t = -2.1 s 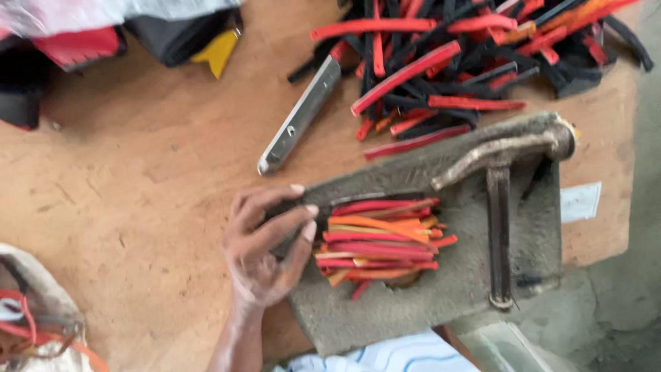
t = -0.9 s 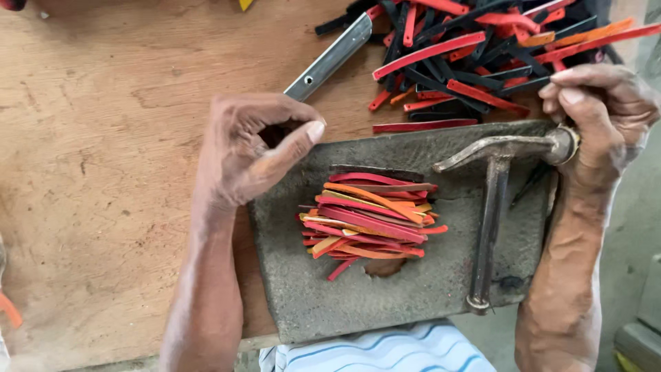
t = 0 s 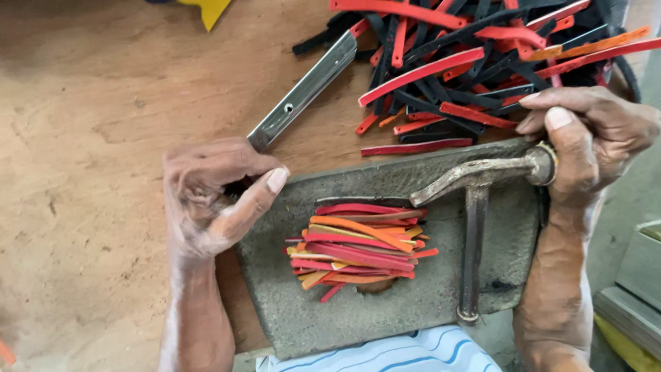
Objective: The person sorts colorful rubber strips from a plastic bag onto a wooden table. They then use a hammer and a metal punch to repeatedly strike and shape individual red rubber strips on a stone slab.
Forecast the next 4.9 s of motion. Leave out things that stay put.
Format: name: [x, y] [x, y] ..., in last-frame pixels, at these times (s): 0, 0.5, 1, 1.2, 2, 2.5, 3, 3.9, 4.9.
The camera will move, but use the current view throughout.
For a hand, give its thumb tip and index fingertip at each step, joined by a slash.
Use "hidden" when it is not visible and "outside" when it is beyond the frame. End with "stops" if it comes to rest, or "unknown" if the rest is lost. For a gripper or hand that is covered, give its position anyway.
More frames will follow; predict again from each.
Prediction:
metal cobbler's hammer: [476, 217] [476, 217] [476, 217] [476, 217] [476, 217] [476, 217] [476, 217] [448, 205] [500, 211]
black metal punch: [543, 205] [543, 205] [543, 205] [543, 205] [524, 190] [427, 230] [428, 215] [422, 214] [417, 217]
bunch of red and orange rubber strips: [356, 245] [356, 245] [356, 245] [356, 245] [356, 245] [366, 242] [346, 242] [337, 240] [337, 238]
left hand: [279, 171]/[275, 171] [270, 159]/[271, 157] [279, 151]/[278, 149] [291, 162]/[289, 153] [375, 294]/[390, 187] [383, 283]/[412, 218] [378, 278]/[407, 222] [370, 250]/[425, 213] [370, 259]/[419, 220]
right hand: [563, 107]/[538, 103] [555, 104]/[535, 103] [539, 108]/[524, 102] [559, 113]/[553, 95] [513, 194]/[547, 168] [440, 245]/[457, 216] [431, 251]/[449, 217] [435, 232]/[465, 202] [475, 229]/[501, 203]

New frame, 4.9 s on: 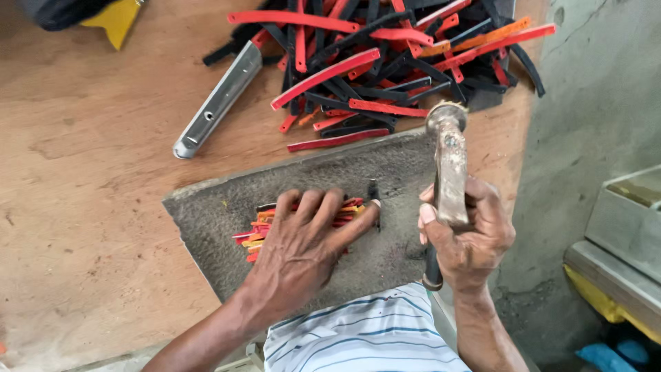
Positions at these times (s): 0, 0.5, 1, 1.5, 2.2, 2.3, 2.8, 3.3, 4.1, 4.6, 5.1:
metal cobbler's hammer: [446, 191] [417, 160] [420, 160] [382, 163] [374, 168] [369, 171] [371, 167] [391, 175] [391, 175] [419, 193] [426, 177]
black metal punch: [374, 202] [376, 195] [389, 236] [366, 249] [353, 234] [350, 232] [347, 219] [364, 249] [282, 283] [375, 265] [371, 229]
bunch of red and orange rubber strips: [299, 227] [291, 239] stops
gray stone slab: [318, 223] [318, 223] [318, 223] [318, 223] [318, 223] [318, 223] [318, 223] [318, 223] [351, 236] [361, 217] [361, 217]
left hand: [333, 244]/[374, 204] [379, 207]/[369, 185] [386, 248]/[391, 233] [349, 260]/[370, 249] [342, 236]/[351, 227] [337, 236]/[348, 224] [343, 229]/[344, 208] [355, 255]/[357, 240] [278, 279]/[275, 268] [362, 255]/[371, 249] [369, 244]/[364, 223]
right hand: [427, 210]/[451, 183] [405, 180]/[431, 146] [406, 176]/[435, 146] [378, 183]/[390, 148] [362, 189]/[373, 155] [361, 188]/[373, 152] [361, 188]/[374, 152] [434, 239]/[437, 229] [448, 212]/[441, 189] [447, 265]/[450, 258] [393, 192]/[403, 164]

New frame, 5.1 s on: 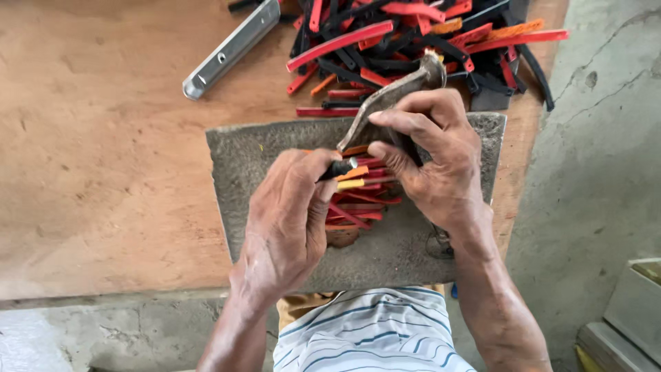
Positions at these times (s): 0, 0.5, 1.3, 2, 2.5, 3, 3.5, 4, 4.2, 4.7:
metal cobbler's hammer: [405, 143] [386, 125] [388, 117] [395, 80] [399, 73] [391, 95] [387, 91] [394, 96] [396, 102] [397, 113]
black metal punch: [340, 167] [341, 194] [330, 189] [331, 157] [325, 148] [318, 175] [314, 175] [317, 175] [314, 181] [308, 182]
bunch of red and orange rubber strips: [341, 190] [324, 169] [322, 162] [338, 133] [337, 124] [332, 144] [328, 144] [331, 144] [333, 149] [335, 153]
left hand: [336, 181]/[333, 158] [321, 199]/[331, 172] [325, 202]/[320, 173] [337, 165]/[321, 138] [328, 160]/[316, 126] [324, 186]/[311, 152] [309, 183]/[304, 154] [338, 190]/[306, 157] [352, 214]/[304, 170] [331, 176]/[303, 166]
right hand: [369, 145]/[379, 113] [376, 129]/[396, 94] [377, 125]/[392, 92] [381, 83]/[399, 53] [385, 72]/[404, 48] [379, 95]/[397, 69] [374, 95]/[393, 68] [374, 97]/[396, 72] [374, 111]/[399, 75] [380, 114]/[395, 76]

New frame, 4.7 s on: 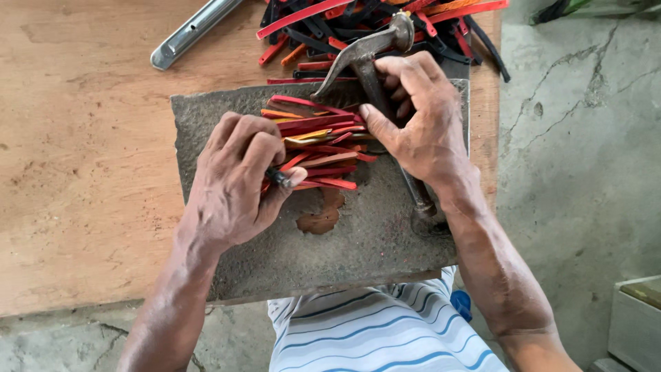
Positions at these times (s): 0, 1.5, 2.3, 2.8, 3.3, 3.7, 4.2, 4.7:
black metal punch: [278, 178] [336, 149] [330, 154] [335, 158] [340, 174] stops
bunch of red and orange rubber strips: [310, 143] [308, 148] [302, 154] [308, 164] [311, 173] stops
left hand: [306, 172]/[273, 159] [318, 150]/[340, 106] [314, 152]/[331, 116] [336, 165]/[336, 127] [340, 171]/[339, 134] [340, 178]/[339, 141] stops
right hand: [362, 111]/[376, 65] [373, 141]/[399, 96] [439, 143]/[447, 118] [434, 230]/[442, 214] [467, 99]/[482, 75] [374, 138]/[395, 92] [374, 120]/[392, 86] [369, 138]/[389, 94]

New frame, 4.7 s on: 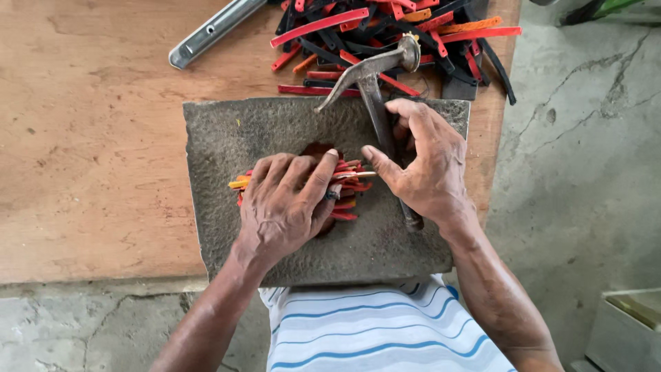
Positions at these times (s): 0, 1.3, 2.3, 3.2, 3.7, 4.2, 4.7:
metal cobbler's hammer: [380, 121] [437, 207] stops
black metal punch: [330, 193] hidden hidden [322, 238] [351, 225] [356, 222] [359, 224]
bunch of red and orange rubber strips: [303, 188] [295, 172] [286, 166] [274, 166] stops
single red rubber strip: hidden hidden [375, 176] [389, 217] [391, 221] [398, 229] [396, 232]
left hand: [332, 192]/[334, 153] [328, 227]/[333, 176] [297, 214]/[283, 160] [328, 226]/[333, 208] [365, 241]/[362, 215] [378, 243]/[367, 229] [372, 234]/[372, 223]
right hand: [365, 152]/[390, 110] [360, 182]/[348, 157] [387, 210]/[388, 201] [423, 225]/[416, 218] [403, 229]/[394, 220] [404, 239]/[404, 228] [402, 243]/[398, 232]

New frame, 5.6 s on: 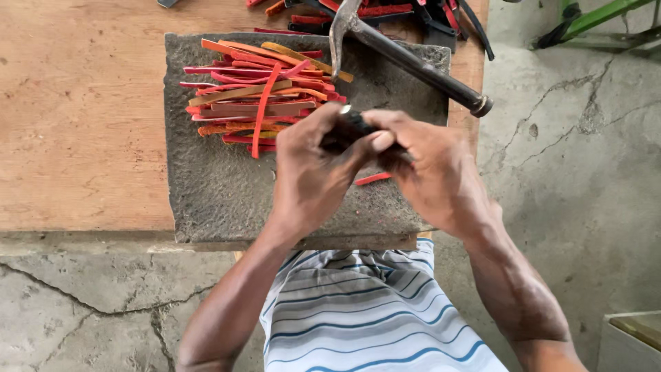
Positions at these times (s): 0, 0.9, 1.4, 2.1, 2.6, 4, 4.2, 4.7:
metal cobbler's hammer: [395, 54] [409, 67] [396, 54] [318, 135] [332, 137] [365, 144] [365, 145] [382, 151]
black metal punch: [364, 126] [433, 174] [430, 185] [410, 165] [401, 148] [427, 172] [426, 177] [429, 181]
single red rubber strip: [380, 178] [380, 178] [380, 178] [380, 178] [380, 178] [396, 192] [396, 199] [396, 203]
left hand: [383, 136]/[365, 135] [457, 56]/[421, 66] [414, 32]/[399, 9] [352, 224]/[306, 133] [358, 198]/[328, 122] [376, 196]/[362, 155] [374, 203]/[364, 155] [378, 213]/[365, 155]
right hand: [374, 154]/[366, 120] [406, 187]/[414, 169] [406, 195]/[415, 182] [388, 171]/[402, 157] [380, 155]/[393, 145] [403, 181]/[416, 168] [406, 186]/[418, 174] [412, 188]/[425, 175]

